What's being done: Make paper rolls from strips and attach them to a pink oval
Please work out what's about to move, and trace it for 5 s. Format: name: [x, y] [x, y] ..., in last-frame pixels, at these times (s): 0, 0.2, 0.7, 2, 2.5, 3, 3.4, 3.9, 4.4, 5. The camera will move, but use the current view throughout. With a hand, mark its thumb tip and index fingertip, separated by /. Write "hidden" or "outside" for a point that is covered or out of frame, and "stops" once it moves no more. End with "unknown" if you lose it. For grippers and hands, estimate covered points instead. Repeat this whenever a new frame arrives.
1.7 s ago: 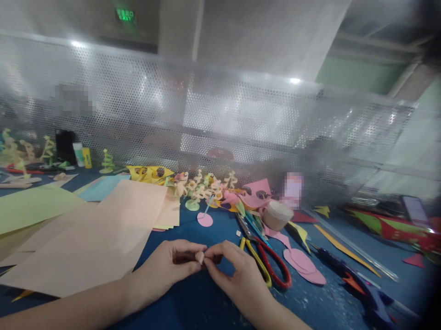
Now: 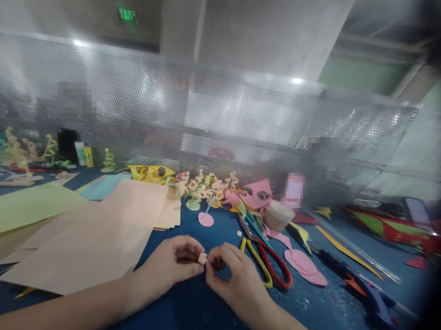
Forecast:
left hand: [206, 267]/[204, 258] [205, 263]/[203, 255] [204, 259]/[206, 252] [205, 262]/[204, 253] [205, 264]/[208, 252] [203, 261]/[205, 246] [203, 257]/[205, 247] [204, 261]/[209, 252] [203, 260]/[210, 253] [203, 268]/[210, 261]
right hand: [212, 262]/[209, 268] [212, 261]/[208, 266] [212, 257]/[208, 260] [211, 258]/[209, 258] [211, 258]/[205, 261] [213, 255]/[207, 257] [213, 257]/[208, 262] [209, 257]/[206, 261] [206, 258]/[209, 257] [212, 263]/[207, 266]

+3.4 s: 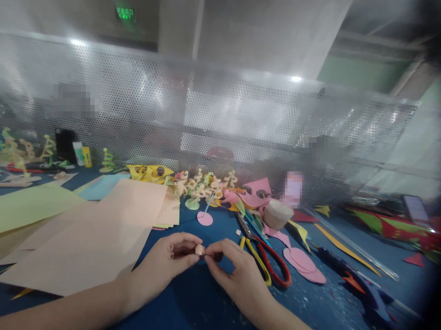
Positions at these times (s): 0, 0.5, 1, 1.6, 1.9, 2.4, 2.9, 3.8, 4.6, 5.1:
small folded peach paper piece: [200, 249] [200, 253] [200, 254] [201, 260] [202, 259] [201, 253] [201, 251] [201, 254] [200, 251] [202, 261]
left hand: [202, 257]/[204, 247] [203, 260]/[208, 252] [201, 259]/[209, 253] [201, 268]/[208, 260] [203, 268]/[207, 255] [203, 258]/[202, 254] [204, 253]/[203, 254] [202, 260]/[204, 254] [201, 259]/[203, 251] [205, 266]/[210, 261]

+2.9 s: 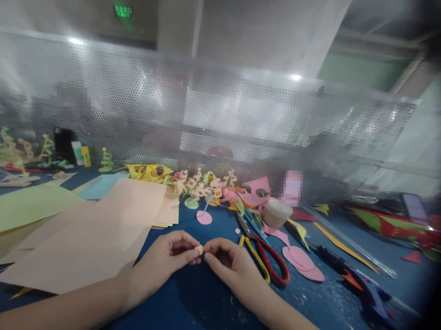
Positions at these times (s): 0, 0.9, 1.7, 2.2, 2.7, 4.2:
small folded peach paper piece: [200, 249] [200, 253] [199, 250] [201, 259] [201, 254] [199, 251]
left hand: [203, 252]/[202, 253] [201, 258]/[203, 253] [200, 258]/[202, 250] [204, 265]/[209, 259] [202, 265]/[205, 253] [202, 252]/[202, 249]
right hand: [204, 253]/[203, 258] [209, 257]/[206, 263] [211, 252]/[207, 255] [212, 260]/[206, 265] [212, 257]/[207, 263] [210, 253]/[203, 257]

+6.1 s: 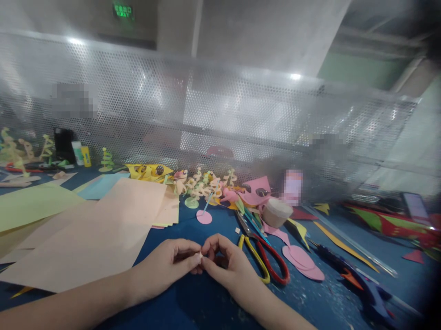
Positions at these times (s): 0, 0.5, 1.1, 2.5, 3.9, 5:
left hand: [204, 258]/[210, 268] [202, 250]/[209, 243] [203, 254]/[209, 241] [204, 255]/[210, 238] [203, 253]/[208, 243] [203, 251]/[209, 243]

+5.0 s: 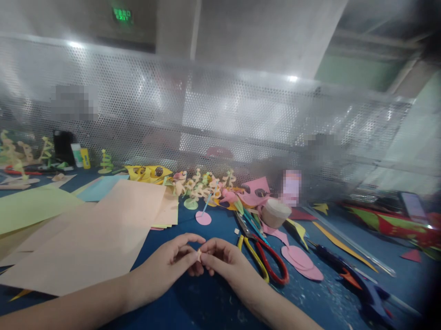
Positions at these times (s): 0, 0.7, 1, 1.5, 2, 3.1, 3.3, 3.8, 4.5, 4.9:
left hand: [202, 253]/[208, 244] [201, 252]/[204, 251] [201, 249]/[199, 252] [201, 252]/[198, 256] [203, 255]/[197, 257] [201, 252]/[206, 262] [201, 251]/[201, 250] [199, 251]/[196, 251] [192, 258]/[198, 260] [188, 264]/[194, 267]
right hand: [200, 255]/[200, 256] [199, 254]/[203, 258] [201, 252]/[199, 258] [198, 255]/[200, 260] [197, 258]/[200, 262] [204, 248]/[203, 247] [204, 248]/[201, 247] [203, 252]/[203, 252] [207, 258]/[204, 263] [206, 265]/[201, 268]

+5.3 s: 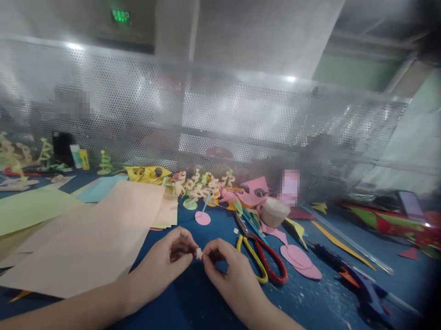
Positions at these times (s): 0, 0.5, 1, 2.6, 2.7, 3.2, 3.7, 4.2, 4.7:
large peach paper sheet: [99, 239] [99, 239] [99, 239] [117, 260] [128, 263] [174, 276] [150, 277] [134, 279] [136, 276]
right hand: [209, 259]/[204, 260] [207, 257]/[202, 258] [206, 254]/[201, 260] [175, 314]/[157, 321] [234, 281]/[218, 301] [237, 275]/[226, 267] [217, 241]/[204, 222] outside [223, 320]/outside

